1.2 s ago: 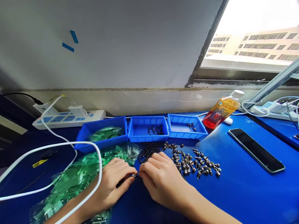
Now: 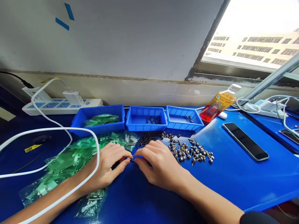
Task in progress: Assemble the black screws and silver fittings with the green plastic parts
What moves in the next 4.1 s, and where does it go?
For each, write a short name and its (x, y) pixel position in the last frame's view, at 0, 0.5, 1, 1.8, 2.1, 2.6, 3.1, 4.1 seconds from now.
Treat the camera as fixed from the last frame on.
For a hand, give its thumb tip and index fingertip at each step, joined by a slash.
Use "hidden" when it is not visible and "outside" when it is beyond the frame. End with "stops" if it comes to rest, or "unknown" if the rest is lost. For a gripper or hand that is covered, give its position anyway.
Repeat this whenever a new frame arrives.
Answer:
small silver fitting: (128, 159) hidden hidden hidden hidden (149, 150) (153, 150) (151, 148)
black screw: (133, 161) hidden hidden hidden hidden hidden (156, 150) hidden
left hand: (128, 159)/(130, 161) (132, 160)/(131, 158) (144, 160)/(142, 156) (151, 152)/(148, 148) (154, 154)/(149, 148) (153, 153)/(150, 150) (150, 154)/(151, 152) (149, 151)/(149, 153)
right hand: (135, 159)/(136, 161) (133, 155)/(131, 154) (149, 155)/(145, 154) (152, 148)/(149, 148) (154, 147)/(149, 147) (151, 150)/(151, 151) (159, 150)/(158, 155) (154, 150)/(152, 151)

